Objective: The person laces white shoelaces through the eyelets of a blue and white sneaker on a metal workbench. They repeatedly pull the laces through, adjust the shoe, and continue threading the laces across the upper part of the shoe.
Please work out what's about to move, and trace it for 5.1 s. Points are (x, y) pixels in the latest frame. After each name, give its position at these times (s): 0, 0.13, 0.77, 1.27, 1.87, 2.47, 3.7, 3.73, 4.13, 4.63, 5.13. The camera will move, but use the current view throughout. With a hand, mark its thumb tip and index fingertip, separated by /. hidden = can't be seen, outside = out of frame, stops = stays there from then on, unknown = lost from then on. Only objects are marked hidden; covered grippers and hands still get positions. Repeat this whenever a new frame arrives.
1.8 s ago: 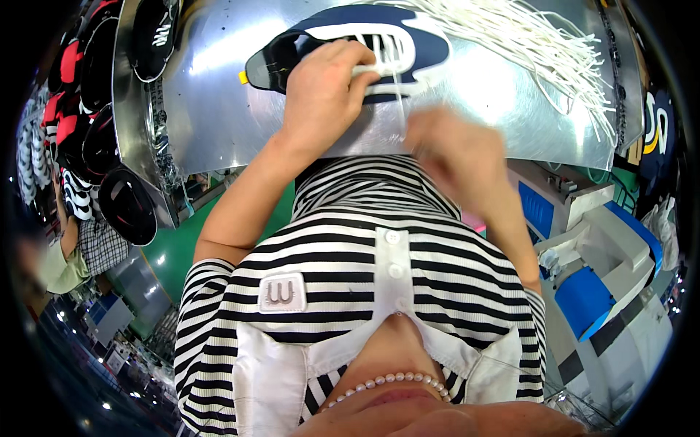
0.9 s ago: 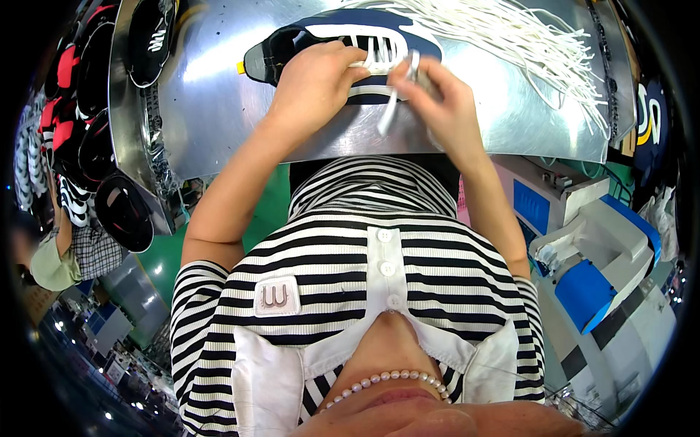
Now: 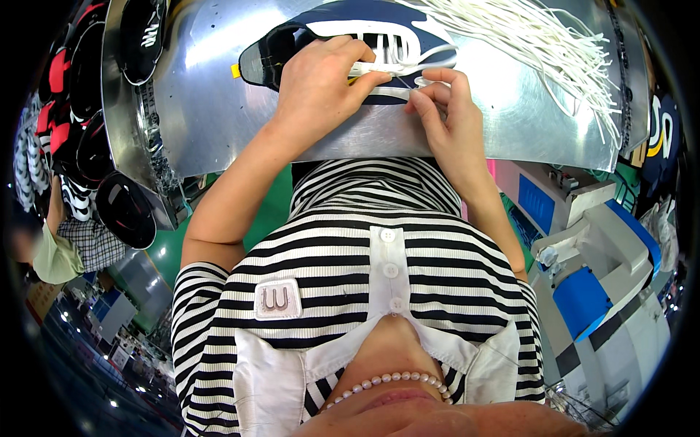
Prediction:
navy and white sneaker upper: (350, 52) (349, 51) (344, 62) (342, 68) (345, 78) (328, 77) (342, 78) (344, 77) (338, 76) (346, 66) (333, 72)
white shoelace: (400, 59) (400, 55) (394, 81) (377, 107) (392, 87) (372, 78) (381, 85) (381, 84) (366, 76) (368, 67) (370, 65)
small lacing hook tool: (412, 92) (409, 91) (433, 110) (455, 86) (493, 43) (399, 49) (424, 58) (409, 59) (399, 84) (386, 118) (406, 96)
left hand: (382, 77)/(365, 60) (384, 78)/(366, 61) (370, 99)/(365, 91) (359, 101)/(363, 97) (371, 106)/(374, 73) (363, 66)/(343, 38) (352, 67)/(348, 36) (355, 64)/(350, 34) (361, 77)/(363, 42) (355, 41)/(351, 18) (344, 98)/(339, 75)
right hand: (412, 95)/(426, 80) (411, 94)/(424, 76) (422, 117)/(442, 101) (383, 86)/(382, 73) (452, 47)/(446, 24) (375, 54)/(377, 40) (405, 60)/(407, 48) (395, 63)/(399, 50) (390, 75)/(383, 60) (357, 126)/(351, 116) (372, 97)/(374, 94)

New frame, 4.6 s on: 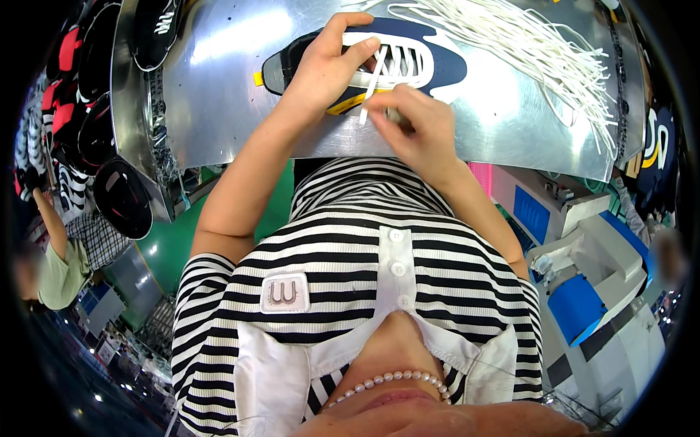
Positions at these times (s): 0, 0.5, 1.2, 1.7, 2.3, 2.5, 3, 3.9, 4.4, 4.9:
navy and white sneaker upper: (363, 66) (353, 68) (354, 70) (355, 77) (362, 91) (328, 94) (156, 32) (143, 26) stops
white shoelace: (385, 68) (388, 64) (388, 69) (390, 78) (405, 90) (373, 73) (155, 48) (154, 21) stops
navy and white sneaker upper: hidden hidden hidden hidden hidden hidden hidden (197, 3) (272, 64) (296, 83)
white shoelace: hidden hidden hidden hidden hidden hidden (466, 63) outside (407, 50) (337, 138)
small lacing hook tool: (398, 117) (417, 98) (394, 104) (410, 109) (458, 65) (408, 51) (422, 29) outside (431, 73) (422, 67)
left hand: (373, 43)/(370, 22) (358, 95)/(355, 74) (372, 99)/(357, 78) (373, 112)/(373, 89) (306, 145)/(282, 118) (282, 122)/(302, 102) outside (211, 9)/outside (404, 34)/(419, 22) (244, 67)/(242, 61)
right hand: (370, 123)/(366, 112) (384, 97)/(386, 95) (390, 110)/(399, 107) (410, 106)/(417, 101) (435, 60)/(439, 47) (385, 49)/(385, 37) outside outside (393, 90)/(393, 83) (314, 76)/(313, 73)

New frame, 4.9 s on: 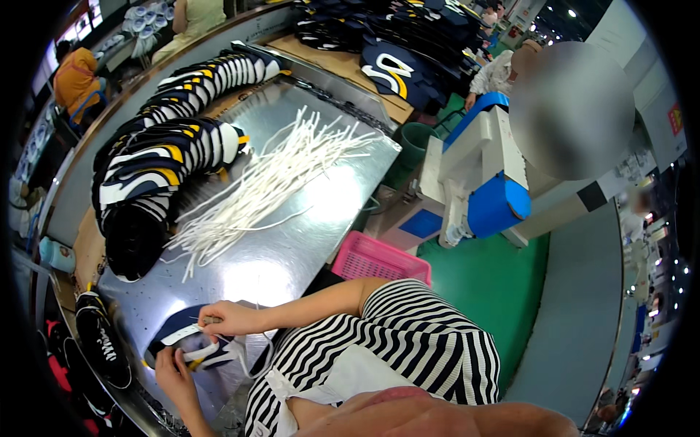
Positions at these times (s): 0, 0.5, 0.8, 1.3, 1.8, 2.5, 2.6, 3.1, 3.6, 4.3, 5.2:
navy and white sneaker upper: (202, 341) (190, 333) (191, 318) (188, 316) (188, 313) (196, 324) (192, 321) (185, 320) (162, 307) (201, 318) (207, 308)
white shoelace: (247, 347) (243, 333) (241, 342) (246, 342) (238, 342) (248, 346) (247, 344) (242, 336) (215, 312) (234, 293) (217, 272)
small lacing hook tool: (220, 285) (219, 284) (218, 284) (214, 286) (212, 289) (217, 290) (218, 283) (221, 251) (209, 281) (240, 279) (231, 295)
left hand: (175, 352)/(172, 350) (190, 319)/(201, 309) (193, 303)/(214, 295) (197, 300)/(203, 296) (201, 301)/(205, 295) (203, 312)/(209, 304) (191, 311)/(208, 303) (208, 322)/(199, 316) (183, 314)/(172, 307) (213, 320)/(208, 315) (218, 294)/(212, 301)
right hand: (203, 330)/(203, 329) (197, 292)/(196, 294) (208, 292)/(208, 294) (206, 298)/(208, 296) (213, 289)/(213, 287) (222, 290)/(217, 278) (223, 277)/(214, 250) (212, 267)/(213, 264) (207, 296)/(210, 308) (236, 297)/(237, 295) (233, 297)/(235, 292)

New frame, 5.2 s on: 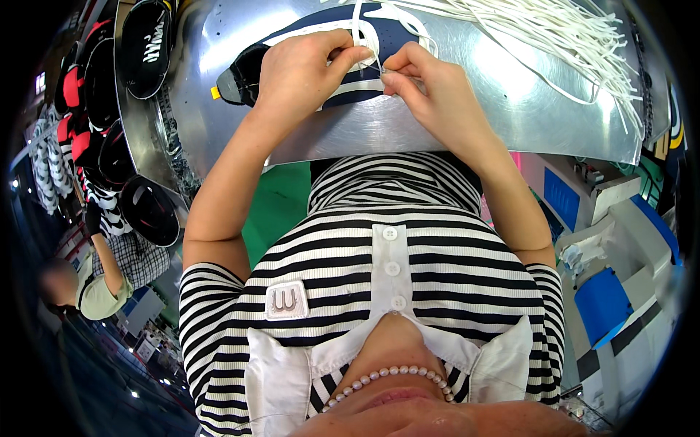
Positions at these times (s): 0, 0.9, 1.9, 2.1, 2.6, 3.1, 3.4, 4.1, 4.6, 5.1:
navy and white sneaker upper: (334, 59) (312, 53) (319, 62) (334, 58) (369, 56) (352, 56) (350, 62) (357, 64) (353, 54) (347, 62)
white shoelace: (392, 28) (396, 109) (366, 117) (332, 51) (368, 88) (415, 63) (408, 78) (405, 95) (407, 76) (310, 40)
small lacing hook tool: (385, 72) hidden (432, 43) (467, 47) (487, 43) (450, 35) (427, 46) hidden hidden hidden
left hand: (367, 54)/(347, 54) (333, 95)/(333, 83) (309, 53)/(309, 50) (174, 64)/(172, 60) (312, 82)/(311, 73) (360, 61)/(356, 55) (378, 42)/(373, 57) (380, 67)/(375, 65) (373, 65)/(370, 55) (96, 135)/(90, 119)
right hand: (387, 77)/(393, 72) (431, 32)/(447, 17) (389, 48)/(417, 38) (424, 43)/(448, 34) (461, 33)/(477, 32) (407, 39)/(411, 25) (396, 54)/(404, 31) (400, 62)/(407, 56) (402, 23)/(398, 16) (401, 11)/(405, 6)

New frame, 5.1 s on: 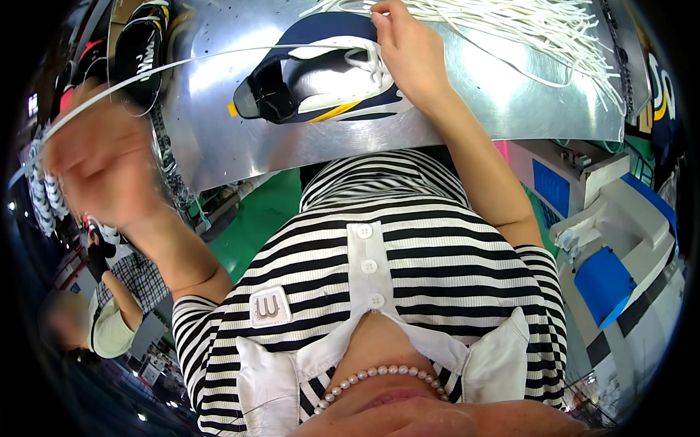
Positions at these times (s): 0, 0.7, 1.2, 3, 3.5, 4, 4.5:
navy and white sneaker upper: (328, 70) (338, 69) (336, 65) (330, 74) (338, 77) (324, 54) (317, 43)
white shoelace: (290, 48) (367, 65) (372, 54) (433, 93) (363, 78) (359, 67) (371, 58)
small lacing hook tool: hidden (382, 96) hidden hidden (433, 65) (416, 80) (398, 96)
left hand: (102, 134)/(97, 119) (350, 88)/(334, 75) (357, 94)/(346, 80) (330, 87)/(324, 56) (323, 68)/(315, 43) (343, 67)/(336, 56) (346, 72)/(339, 56)
right hand: (375, 18)/(379, 13) (382, 100)/(383, 85) (361, 89)/(375, 76) (342, 80)/(349, 69) (409, 74)/(421, 56) (400, 166)/(370, 152) (366, 114)/(368, 117)

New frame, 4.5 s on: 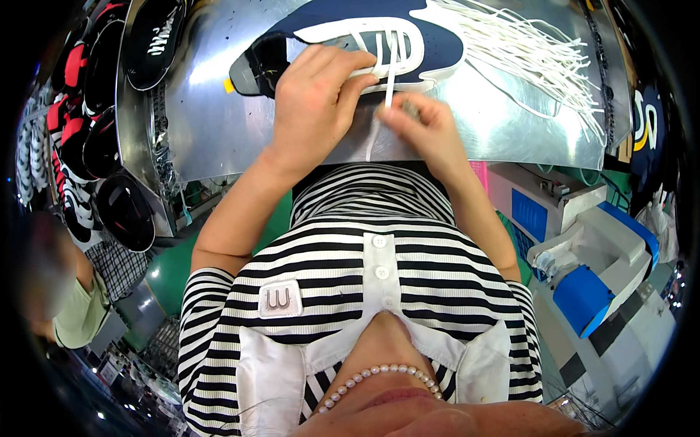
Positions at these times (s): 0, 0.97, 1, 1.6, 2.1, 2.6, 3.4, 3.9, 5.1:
navy and white sneaker upper: (350, 48) (353, 70) (354, 71) (339, 79) (342, 71) (348, 79) (329, 88) (330, 86) (341, 86)
white shoelace: (389, 72) (391, 67) (391, 66) (387, 61) (376, 113) (396, 80) (368, 87) (363, 93) (360, 85)
small lacing hook tool: (409, 109) (400, 100) (398, 101) hidden hidden hidden (376, 49) hidden hidden
left hand: (370, 79)/(368, 63) (379, 91)/(364, 72) (378, 92)/(363, 73) (368, 101)/(359, 89) (355, 103)/(359, 96) (364, 113)/(362, 102) (354, 78)/(329, 56) (349, 82)/(334, 60) (357, 83)/(358, 54)
right hand: (379, 122)/(378, 126) (402, 98)/(410, 94) (401, 101)/(408, 99) (375, 84)/(389, 80) (379, 87)/(373, 74) outside (355, 61)/(354, 53) (369, 79)/(374, 67) (372, 88)/(366, 78)

